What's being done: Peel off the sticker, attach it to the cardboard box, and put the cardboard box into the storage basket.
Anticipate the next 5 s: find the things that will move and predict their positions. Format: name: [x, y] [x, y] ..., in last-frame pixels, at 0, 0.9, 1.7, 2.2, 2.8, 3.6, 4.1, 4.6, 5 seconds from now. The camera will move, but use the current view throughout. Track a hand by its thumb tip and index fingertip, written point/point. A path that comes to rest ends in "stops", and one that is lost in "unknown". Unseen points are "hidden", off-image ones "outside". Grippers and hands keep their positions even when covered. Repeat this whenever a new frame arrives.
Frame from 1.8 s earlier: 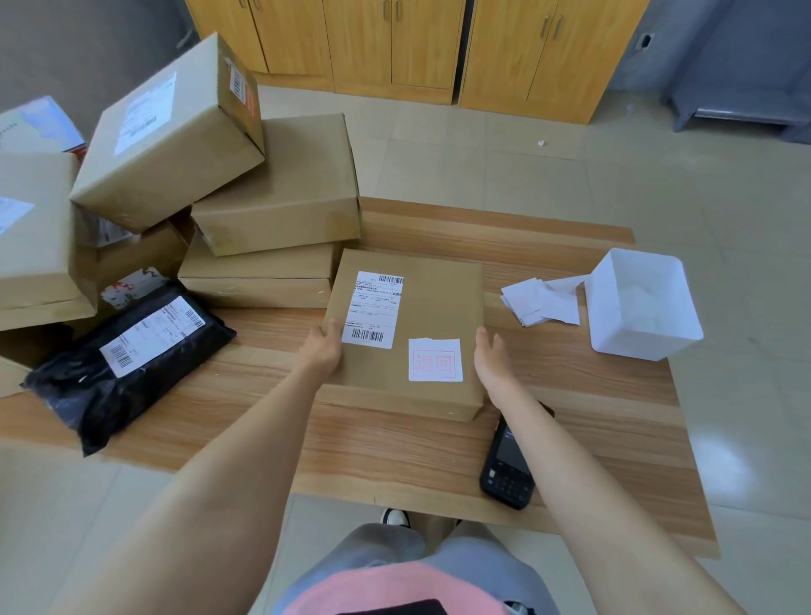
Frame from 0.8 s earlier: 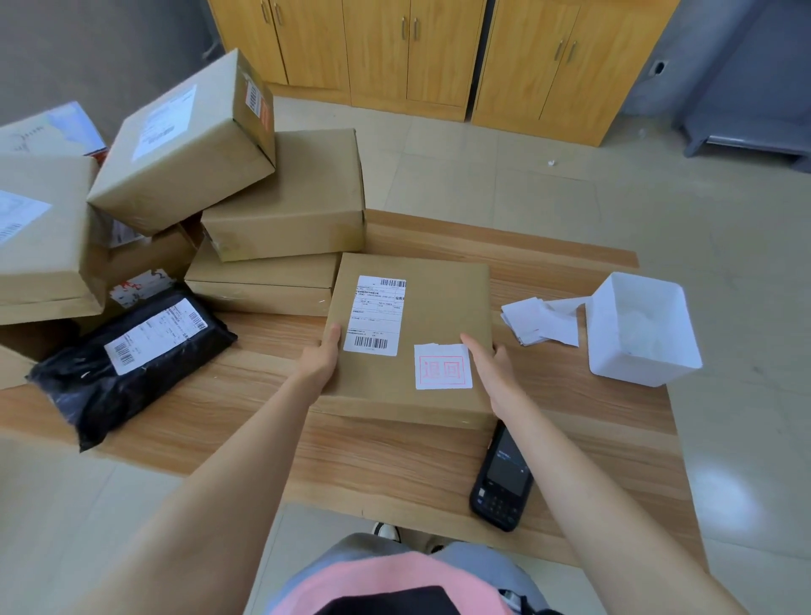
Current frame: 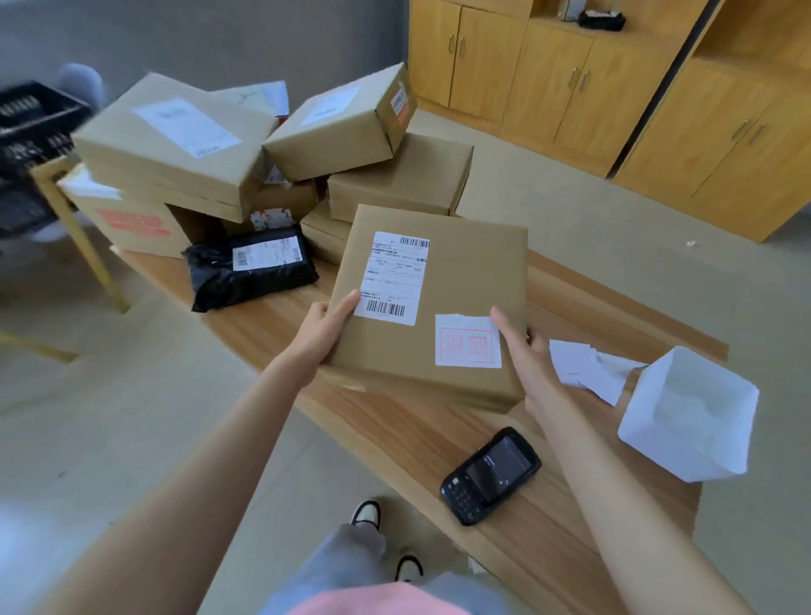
cardboard box with red-stamped sticker: [431, 304] outside outside outside outside outside outside outside outside
left hand: [357, 289]/[343, 307] outside outside outside outside outside outside outside outside
right hand: [493, 311]/[504, 319] [74, 301]/[124, 294] outside outside outside outside outside outside outside

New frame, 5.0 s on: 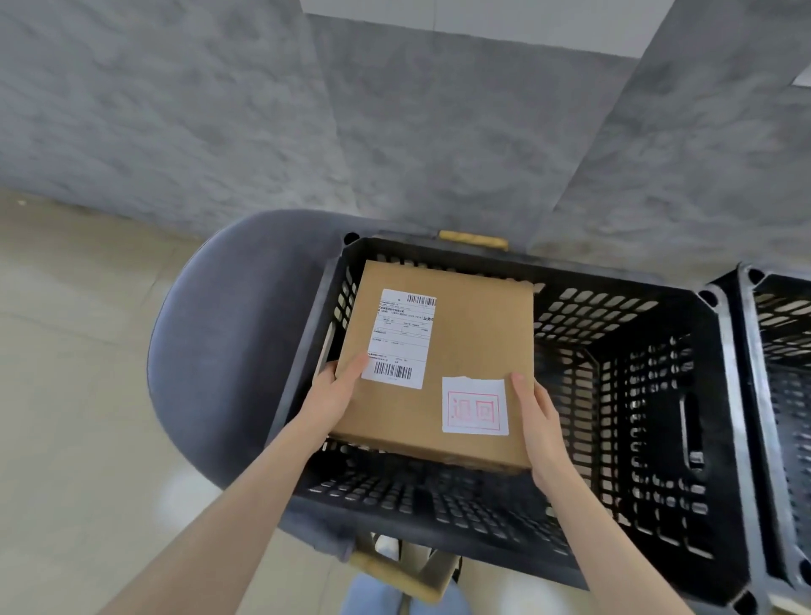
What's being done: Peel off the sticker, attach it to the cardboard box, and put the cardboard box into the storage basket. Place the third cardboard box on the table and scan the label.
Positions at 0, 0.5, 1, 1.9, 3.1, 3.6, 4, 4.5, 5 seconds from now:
cardboard box with red-stamped sticker: [437, 363] [430, 366] [427, 370] [426, 373] outside hidden hidden hidden hidden
left hand: [365, 351]/[347, 356] [361, 355]/[345, 361] [356, 376]/[339, 366] [364, 390]/[345, 363] unknown
right hand: [517, 373]/[523, 373] [505, 378]/[512, 378] [495, 383]/[505, 378] [485, 381]/[514, 371] unknown

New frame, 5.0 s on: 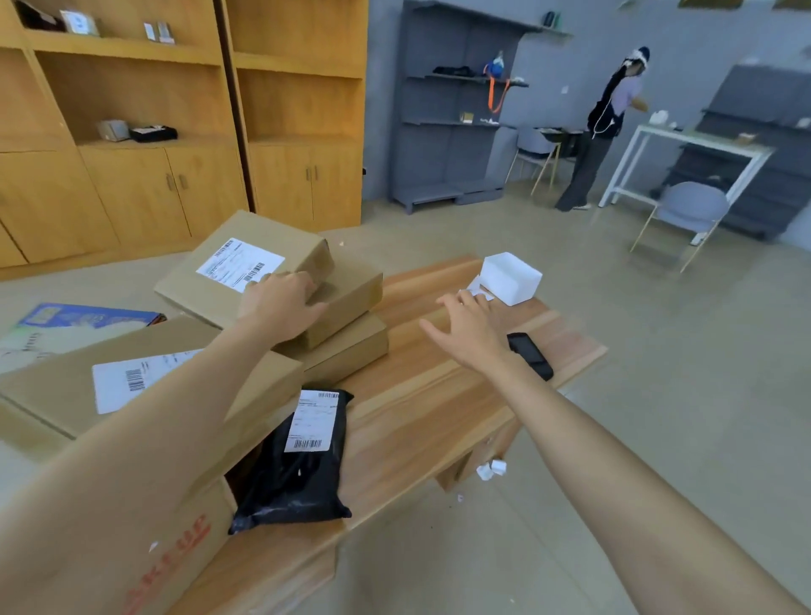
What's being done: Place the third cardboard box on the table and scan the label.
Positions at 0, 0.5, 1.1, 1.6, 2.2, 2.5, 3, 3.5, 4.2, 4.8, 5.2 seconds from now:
cardboard box with white shipping label: [243, 270] [243, 270] [255, 275] [253, 274] [286, 228] [343, 209] [450, 251] [459, 318] [450, 344] [454, 342] [461, 341]
left hand: [320, 298]/[304, 291] [228, 286]/[213, 274] [215, 277]/[167, 288] [221, 275]/[173, 284] [267, 228]/[240, 236] [327, 207]/[293, 213] [440, 250]/[402, 254] [467, 314]/[415, 324] [452, 351]/[404, 359] [456, 363]/[412, 365] [466, 373]/[420, 370]
right hand: [423, 317]/[440, 299] [332, 264]/[343, 249] [282, 245]/[284, 225] [291, 248]/[294, 247] [330, 213]/[333, 212] [385, 202]/[387, 199] [491, 242]/[485, 242] [496, 314]/[491, 309] [489, 339]/[486, 331] [509, 334]/[505, 320] [526, 361]/[526, 336]

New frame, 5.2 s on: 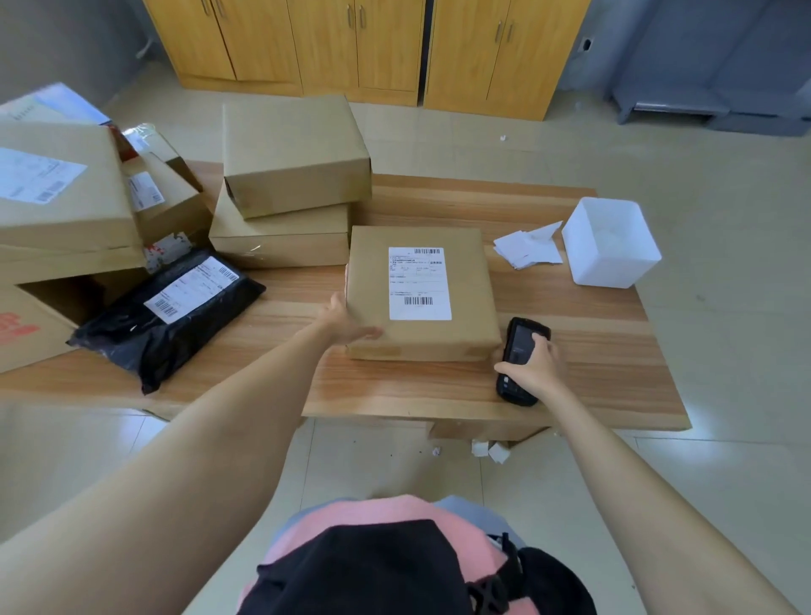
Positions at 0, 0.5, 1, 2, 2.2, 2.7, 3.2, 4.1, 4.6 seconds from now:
black handheld barcode scanner: [522, 360] [523, 358] [520, 357] [470, 303] [446, 320] [442, 344] [443, 350] [512, 312] [538, 354]
left hand: [382, 333]/[340, 299] [392, 337]/[345, 300] [397, 338]/[345, 290] [397, 343]/[345, 282] [394, 347]/[345, 285] [393, 350]/[344, 293] [392, 353]/[346, 293] [388, 352]/[343, 293] [385, 348]/[342, 290]
right hand: [495, 364]/[535, 333] [494, 380]/[542, 349] [490, 373]/[548, 357] [459, 308]/[457, 304] [433, 328]/[433, 327] [424, 354]/[435, 347] [425, 364]/[434, 356] [489, 323]/[506, 315] [514, 371]/[543, 354]

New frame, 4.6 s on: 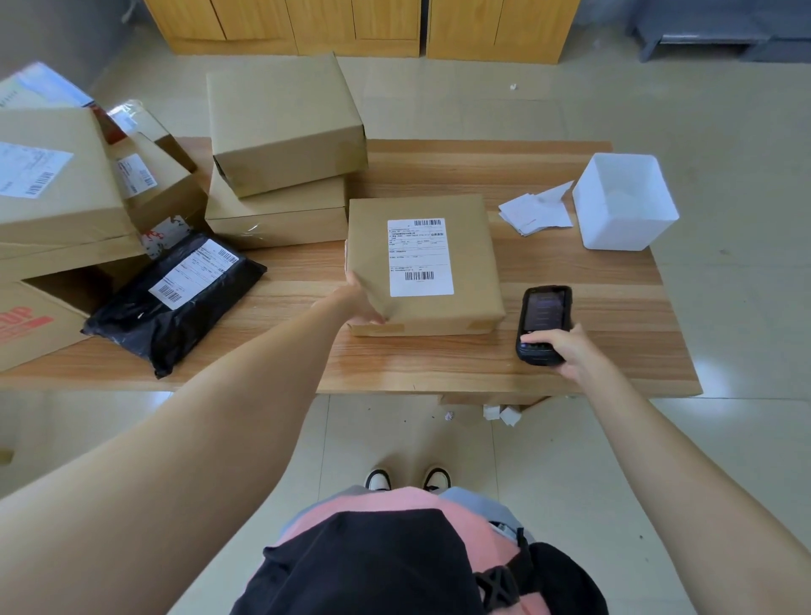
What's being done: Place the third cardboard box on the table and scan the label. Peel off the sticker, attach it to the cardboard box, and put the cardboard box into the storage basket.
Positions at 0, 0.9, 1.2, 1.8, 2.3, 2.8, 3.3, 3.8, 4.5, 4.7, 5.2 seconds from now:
black handheld barcode scanner: [544, 325] [541, 343] stops
left hand: [387, 325]/[342, 268] [389, 323]/[344, 267] [389, 317]/[348, 273] [370, 282]/[345, 263] [345, 258]/[328, 262] [413, 226]/[398, 219] [508, 205]/[492, 192] [525, 206]/[509, 194] [501, 209]/[490, 205] stops
right hand: [518, 343]/[549, 324] [521, 371]/[551, 349] [522, 368]/[552, 357] [505, 295]/[523, 285] [459, 272]/[475, 267] [530, 243]/[544, 239] [571, 210]/[575, 202] [551, 210]/[557, 197] [517, 221]/[535, 206] [516, 225]/[534, 201] [525, 215]/[532, 204]

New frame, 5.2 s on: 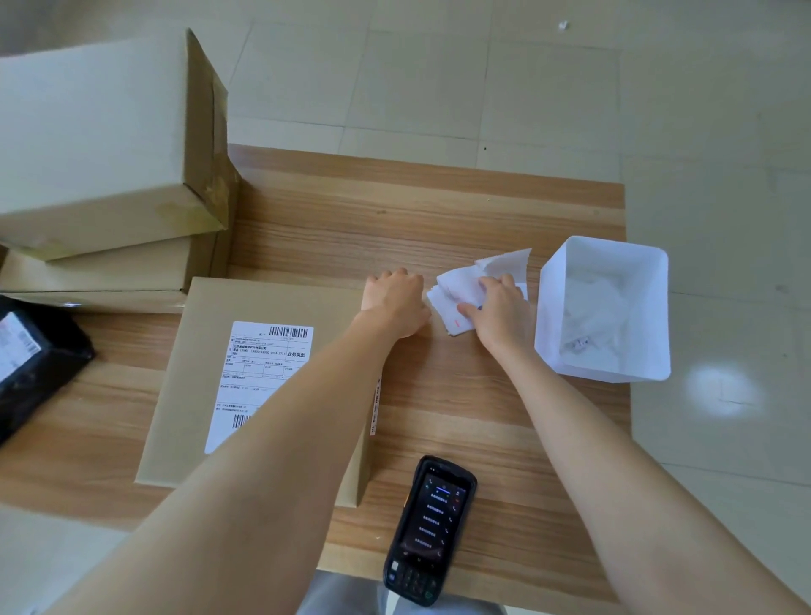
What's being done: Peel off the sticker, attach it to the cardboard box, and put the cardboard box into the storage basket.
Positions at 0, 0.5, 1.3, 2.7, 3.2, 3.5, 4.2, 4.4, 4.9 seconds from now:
white sticker with backing paper: [464, 287] [461, 288] [436, 250] [465, 258] [467, 290] [472, 302] [458, 291] [460, 283] [418, 256]
left hand: [422, 297]/[414, 283] [434, 295]/[430, 267] [397, 226]/[413, 208] [387, 222]/[428, 220] [458, 218]/[467, 220] [465, 213]/[466, 225] [448, 194]/[448, 207] [431, 183]/[434, 191] [417, 167]/[422, 174]
right hand: [462, 301]/[480, 281] [474, 291]/[475, 293] [465, 247]/[461, 253] [487, 218]/[483, 221] [485, 232]/[536, 286] [475, 231]/[564, 287] [444, 244]/[552, 296] [457, 242]/[556, 299] [451, 299]/[439, 257]

